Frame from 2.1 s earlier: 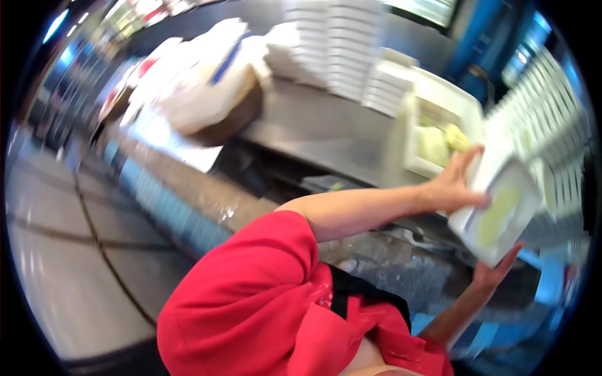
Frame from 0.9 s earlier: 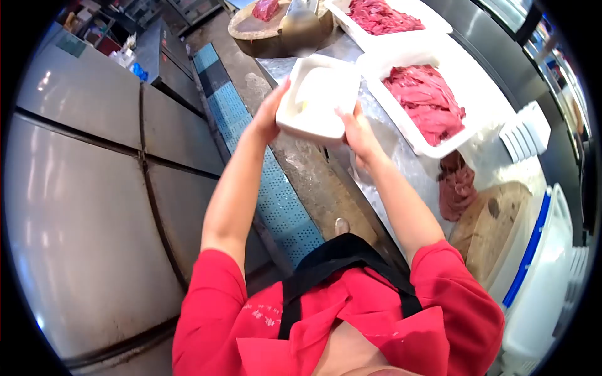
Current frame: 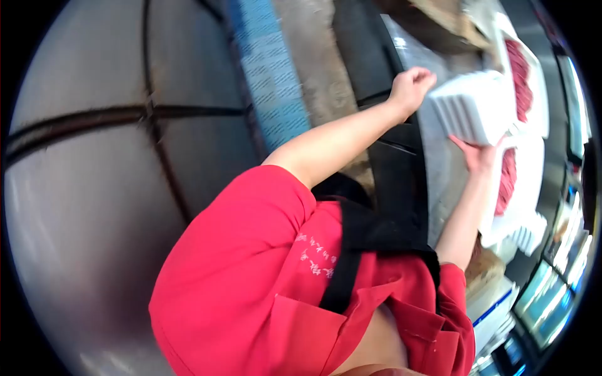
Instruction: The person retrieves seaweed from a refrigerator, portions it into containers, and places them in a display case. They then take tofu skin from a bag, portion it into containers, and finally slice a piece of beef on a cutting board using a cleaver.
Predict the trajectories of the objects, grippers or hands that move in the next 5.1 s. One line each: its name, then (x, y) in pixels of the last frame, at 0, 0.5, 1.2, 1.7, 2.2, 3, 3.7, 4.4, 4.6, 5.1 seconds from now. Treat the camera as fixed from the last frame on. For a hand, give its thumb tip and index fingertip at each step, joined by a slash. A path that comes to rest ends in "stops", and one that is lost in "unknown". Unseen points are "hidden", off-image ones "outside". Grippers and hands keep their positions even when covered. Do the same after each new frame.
clear plastic bag of tofu skin: hidden hidden hidden hidden (197, 113) (380, 114) (473, 232) (474, 228) (482, 235) (470, 228)
stainless steel refrigerator door: (193, 56) (188, 59) outside outside outside (203, 36) stops
left hand: (430, 82)/(426, 77) (188, 87)/(178, 104) (236, 83)/(226, 85) unknown
right hand: (505, 135)/(480, 120) (327, 86)/(325, 88) outside unknown

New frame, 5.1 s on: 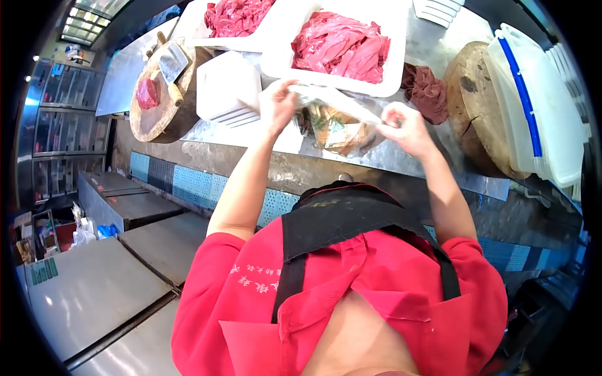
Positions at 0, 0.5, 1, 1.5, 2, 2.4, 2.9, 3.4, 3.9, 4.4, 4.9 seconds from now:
white square container: hidden hidden hidden (219, 84) (219, 84) (219, 84) (221, 86) (228, 85) (197, 144) (209, 141) (210, 146)
clear plastic bag of tofu skin: (337, 127) (333, 123) (319, 118) (325, 113) (300, 119) (295, 124) stops
handful of brown tofu skin slices: hidden hidden hidden hidden (286, 109) (208, 76) (218, 85) (216, 86) (198, 145) (210, 141) (211, 148)
small bunch of brown tofu skin slices: hidden hidden hidden hidden hidden hidden hidden (225, 43) (221, 91) stops
left hand: (294, 91)/(297, 83) (268, 58)/(283, 58) (216, 80)/(233, 62) (219, 84)/(238, 68) (214, 94)/(230, 83) (197, 109)/(189, 94) (209, 92)/(195, 84) (207, 89)/(208, 95) (181, 154)/(187, 152) (193, 151)/(198, 148) (196, 156)/(200, 153)
right hand: (381, 128)/(386, 125) (302, 77)/(294, 78) (387, 156)/(384, 150) (290, 127)/(279, 117) (289, 111)/(273, 97) (190, 76)/(200, 58) (204, 67)/(215, 57) (213, 50)/(225, 44) (206, 87)/(229, 91) (226, 89)/(240, 78) (263, 84)/(275, 90)

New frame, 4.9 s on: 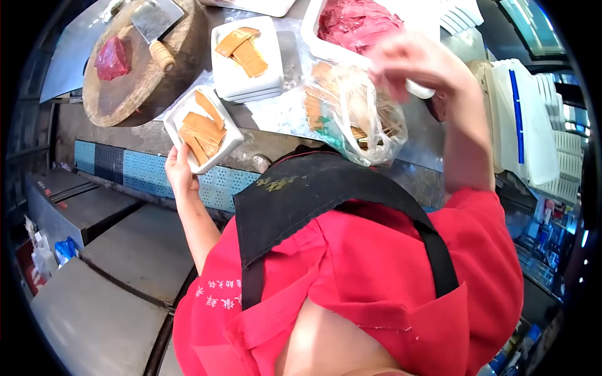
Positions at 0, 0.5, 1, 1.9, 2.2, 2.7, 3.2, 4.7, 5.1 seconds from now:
white square container: (202, 129) (205, 132) (197, 111) (240, 43) (240, 42) (108, 136) (46, 174) hidden hidden
white square container: (246, 55) (246, 55) (246, 55) (246, 55) (247, 58) (115, 143) (51, 173) (28, 115) hidden
handful of brown tofu skin slices: (203, 131) (204, 133) (198, 114) (242, 44) (241, 44) (105, 142) (47, 175) hidden hidden
left hand: (183, 143)/(187, 138) (186, 148)/(188, 143) (172, 131)/(175, 121) (212, 43)/(212, 44) (212, 41)/(217, 39) (95, 167)/(111, 134) (43, 192)/(47, 176) unknown
right hand: (373, 72)/(373, 81) (355, 123)/(346, 107) (288, 17)/(294, 17) (264, 29)/(272, 39) (260, 35)/(269, 33) (87, 128)/(91, 104) (42, 163)/(41, 156) unknown

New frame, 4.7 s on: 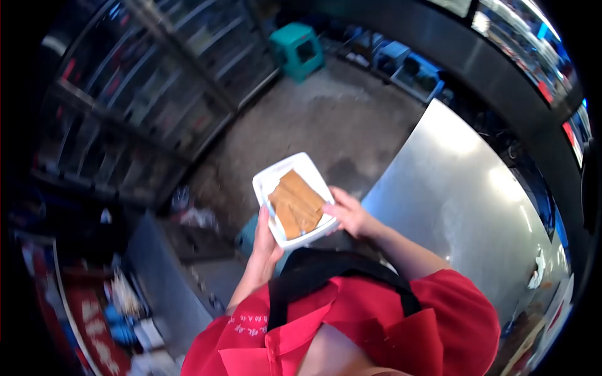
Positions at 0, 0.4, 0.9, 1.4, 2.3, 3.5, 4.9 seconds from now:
white square container: (295, 200) (318, 116) (387, 66) (444, 52) (543, 106) hidden hidden
white square container: (296, 207) (310, 109) (384, 55) (442, 41) (542, 101) hidden hidden
handful of brown tofu skin slices: (296, 203) (317, 118) (387, 68) (443, 52) (543, 107) hidden hidden
left hand: (263, 204)/(280, 195) (295, 114)/(310, 109) (372, 61)/(380, 59) (431, 45)/(438, 47) (539, 95)/(542, 103) (577, 153)/(578, 153) (517, 96)/(512, 91)
right hand: (322, 206)/(318, 193) (333, 129)/(336, 122) (404, 88)/(395, 83) (443, 59)/(446, 63) (541, 107)/(545, 128) unknown

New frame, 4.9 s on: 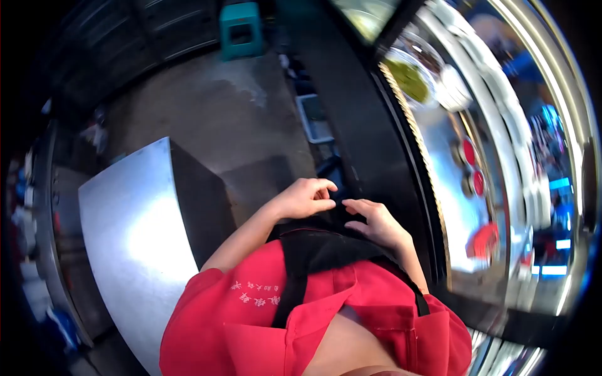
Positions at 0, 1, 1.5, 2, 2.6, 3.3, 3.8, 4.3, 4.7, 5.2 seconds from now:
left hand: (331, 205)/(334, 191) (136, 146)/(120, 160) (90, 167)/(82, 177) (84, 180)/(80, 198) (73, 279)/(74, 285) outside outside outside outside unknown
right hand: (350, 226)/(346, 202) (138, 89)/(136, 93) (95, 110)/(95, 111) (65, 180)/(65, 180) (69, 265)/(71, 264) (119, 372)/(122, 373) outside outside outside unknown

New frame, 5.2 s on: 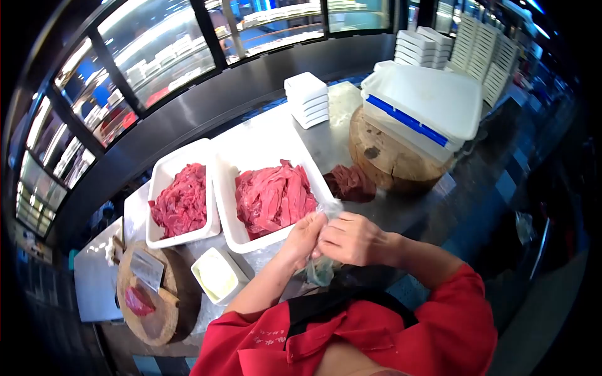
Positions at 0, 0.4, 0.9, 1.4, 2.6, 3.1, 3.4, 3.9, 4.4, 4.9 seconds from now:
clear plastic bag of tofu skin: (322, 263) (329, 254) (321, 256) (317, 257) (306, 261) (312, 266) (308, 268) (328, 317) outside outside
left hand: (322, 213)/(325, 224) (318, 231)/(321, 225) (296, 243)/(300, 238) (301, 252)/(306, 241) (309, 256)/(309, 252) (297, 266)/(292, 261) (317, 267)/(311, 252) (345, 337)/(344, 338) outside outside
right hand: (327, 249)/(328, 244) (333, 220)/(333, 218) (317, 237)/(318, 239) (305, 236)/(299, 239) (330, 251)/(330, 250) (318, 252)/(317, 251) (318, 255)/(319, 254) (302, 374)/(301, 372) outside outside

